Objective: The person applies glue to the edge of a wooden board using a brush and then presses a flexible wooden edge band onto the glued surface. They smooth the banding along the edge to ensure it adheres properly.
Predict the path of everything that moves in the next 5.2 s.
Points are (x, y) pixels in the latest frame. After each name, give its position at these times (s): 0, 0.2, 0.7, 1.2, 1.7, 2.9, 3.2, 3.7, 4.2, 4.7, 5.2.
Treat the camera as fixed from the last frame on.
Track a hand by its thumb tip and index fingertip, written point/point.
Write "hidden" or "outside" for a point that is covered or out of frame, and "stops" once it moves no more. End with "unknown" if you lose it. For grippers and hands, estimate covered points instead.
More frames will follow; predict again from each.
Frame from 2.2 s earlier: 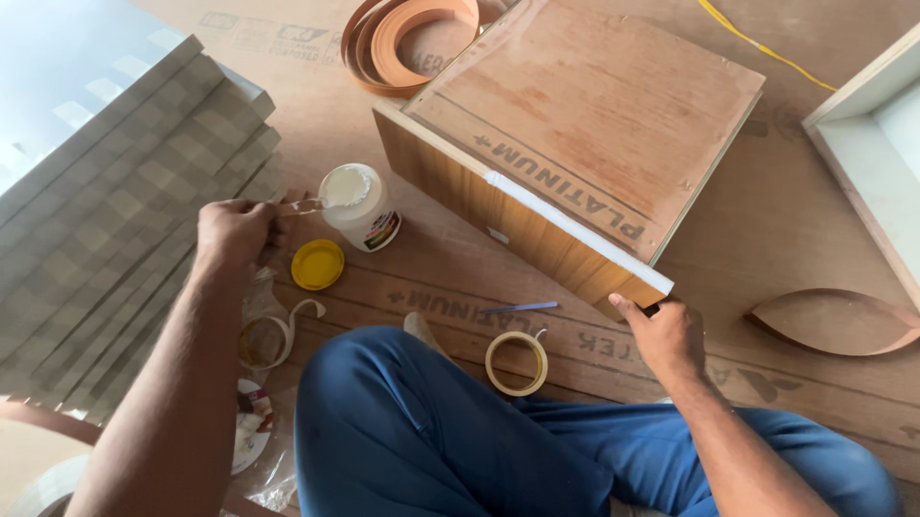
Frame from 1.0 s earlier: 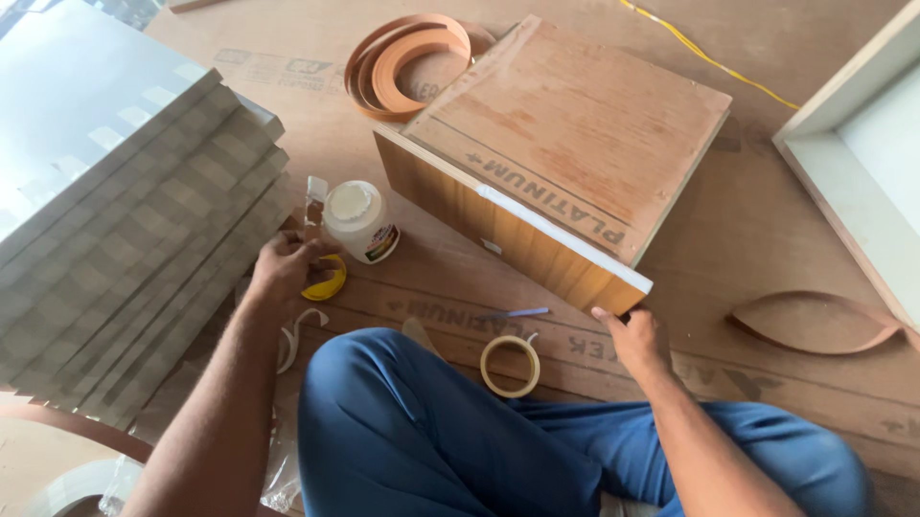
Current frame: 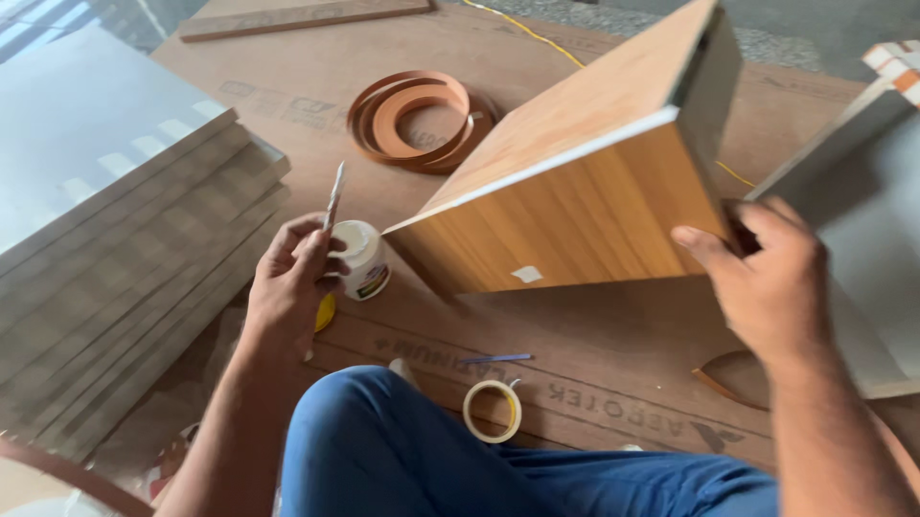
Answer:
wooden drawer with wood-grain front: (582, 172) (586, 145) (607, 113) (618, 106) (637, 104) (634, 103) (632, 104) (628, 104) (642, 100) stops
flat glue spreader: (332, 204) (486, 120) (577, 30) (602, 65) (642, 118) (599, 39) (577, 36) (581, 5) (642, 115) (665, 104) (659, 90)
left hand: (322, 234)/(329, 221) (459, 201)/(451, 149) (551, 97)/(565, 33) (576, 126)/(591, 74) (615, 171)/(628, 128) (557, 48)/(558, 28) (537, 57)/(548, 32) (544, 18)/outside (603, 130)/(617, 104) (635, 111)/(638, 91) (621, 126)/(631, 96)
right hand: (682, 234)/(711, 215) (651, 183)/(671, 168) (637, 167)/(662, 152) (633, 160)/(648, 155) (628, 159)/(641, 153) (622, 152)/(624, 148) (617, 152)/(620, 148) (614, 152)/(617, 151) (623, 154)/(627, 145) (623, 155)/(626, 144) (618, 156)/(619, 148)

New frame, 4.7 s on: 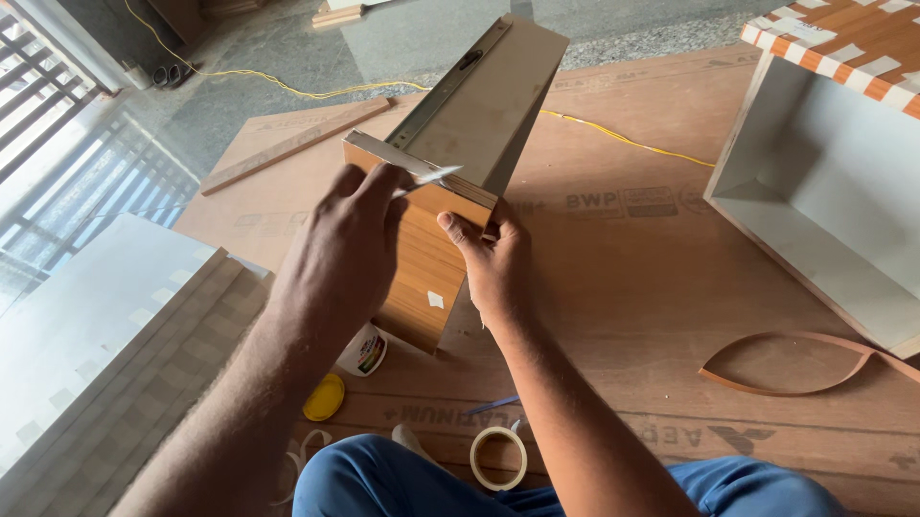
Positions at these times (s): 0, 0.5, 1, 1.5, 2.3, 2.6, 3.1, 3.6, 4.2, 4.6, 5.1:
flat glue spreader: (423, 180) (402, 176) (440, 163) (395, 165) (437, 185) (502, 210) (357, 144) (474, 178) (364, 158) (457, 202) (408, 197)
left hand: (396, 197)/(396, 178) (381, 216)/(381, 189) (429, 200)/(426, 180) (398, 202)/(391, 181) (444, 224)/(436, 202) (478, 248)/(482, 223) (360, 169)/(358, 153) (457, 209)/(460, 186) (364, 195)/(363, 176) (430, 253)/(435, 224) (386, 252)/(388, 216)
right hand: (444, 216)/(454, 202) (445, 216)/(454, 205) (444, 217)/(453, 202) (444, 221)/(454, 205) (452, 227)/(461, 206) (456, 231)/(460, 208) (446, 226)/(454, 210) stops

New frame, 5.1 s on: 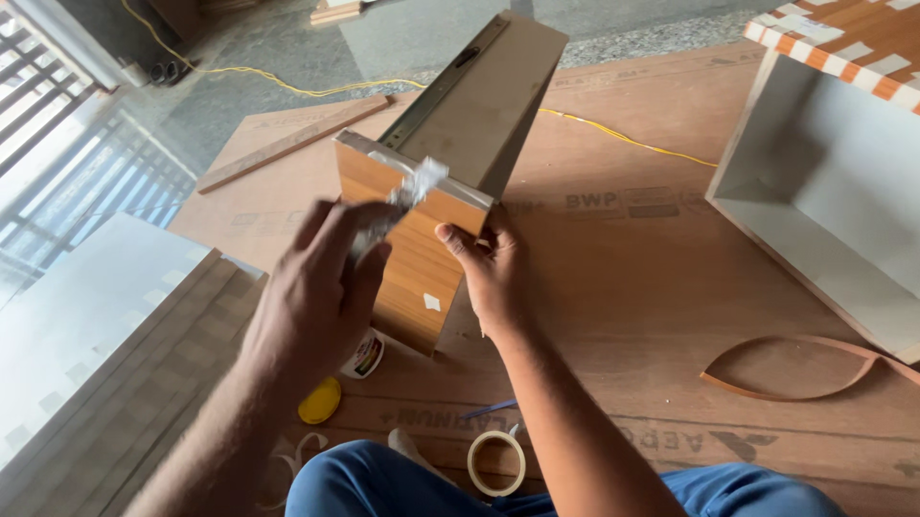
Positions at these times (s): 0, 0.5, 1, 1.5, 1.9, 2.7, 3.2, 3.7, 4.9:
wooden drawer with wood-grain front: (446, 167) (434, 179) (443, 184) (418, 204) (429, 198) (441, 188) (441, 181) (455, 182) (450, 170)
flat glue spreader: (404, 198) (278, 147) (350, 156) (333, 214) (340, 151) (355, 138) (503, 222) (408, 171) (507, 212)
left hand: (382, 254)/(384, 217) (278, 196)/(280, 164) (359, 201)/(345, 168) (321, 238)/(323, 216) (323, 180)/(331, 158) (339, 176)/(345, 146) (462, 273)/(478, 225) (396, 229)/(394, 185) (474, 272)/(487, 239)
right hand: (442, 227)/(450, 208) (443, 230)/(450, 210) (487, 243)/(498, 226) (477, 253)/(487, 234) (487, 244)/(499, 242) (481, 240)/(490, 223) (480, 236)/(484, 231) (473, 236)/(481, 217) (476, 227)/(481, 216)

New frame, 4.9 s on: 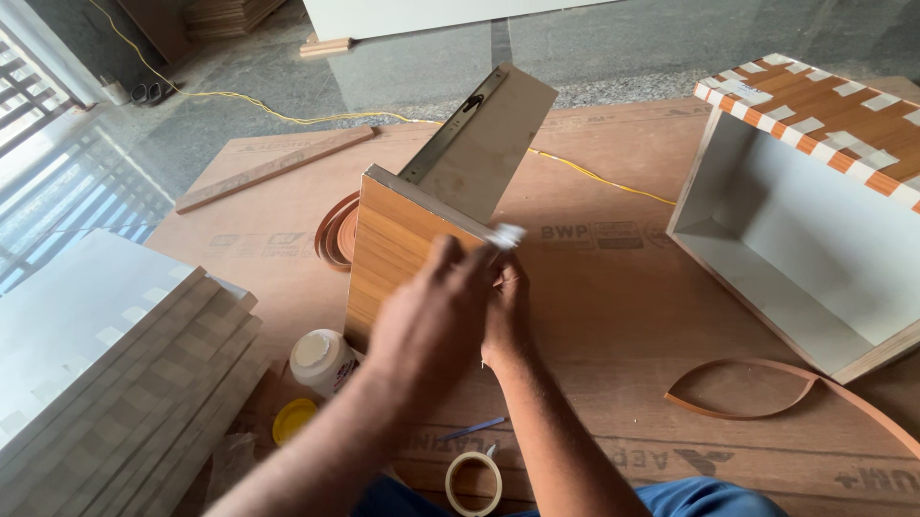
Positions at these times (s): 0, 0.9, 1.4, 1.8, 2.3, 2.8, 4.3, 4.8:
wooden drawer with wood-grain front: (440, 205) (474, 270) (475, 282) (487, 284) (488, 284) (491, 286) (489, 285) (486, 290)
flat glue spreader: (496, 246) (527, 289) (581, 334) (581, 346) (589, 353) (631, 354) (488, 360) (481, 361)
left hand: (465, 297)/(477, 268) (540, 353)/(531, 303) (579, 390)/(573, 343) (559, 390)/(565, 348) (560, 402)/(568, 353) (617, 402)/(614, 359) (477, 385)/(484, 355) (482, 393)/(481, 364)
right hand: (462, 258)/(464, 249) (577, 342)/(575, 320) (596, 375)/(584, 354) (603, 389)/(600, 364) (604, 384)/(596, 362) (599, 392)/(604, 362) (605, 394)/(617, 363) (601, 398)/(613, 363)

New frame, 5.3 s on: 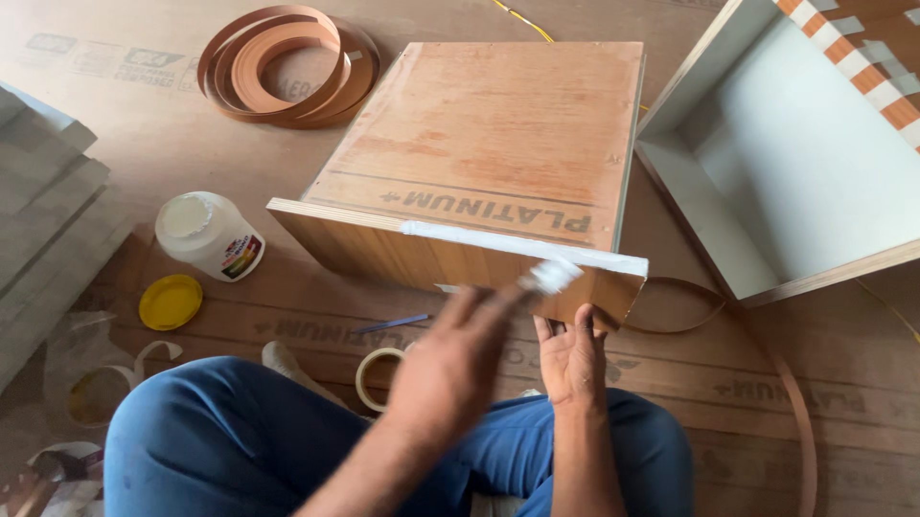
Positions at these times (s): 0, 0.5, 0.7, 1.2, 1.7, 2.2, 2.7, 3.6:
wooden drawer with wood-grain front: (477, 180) (482, 171) (485, 174) (470, 168) (487, 173) (487, 173) (491, 162) (490, 165)
flat glue spreader: (535, 284) (325, 218) (350, 201) (305, 186) (190, 218) (202, 228) stops
left hand: (491, 331)/(508, 289) (321, 260)/(318, 222) (335, 248)/(329, 210) (291, 228)/(274, 211) (169, 221)/(144, 219) (177, 222)/(129, 204) (443, 249)/(475, 152) (446, 248)/(467, 166)
right hand: (586, 309)/(590, 286) (602, 315)/(581, 318) (600, 315)/(574, 314) (573, 313)/(562, 313) (533, 321)/(533, 311) (520, 323)/(520, 311) (503, 273)/(512, 191) (542, 258)/(517, 208)

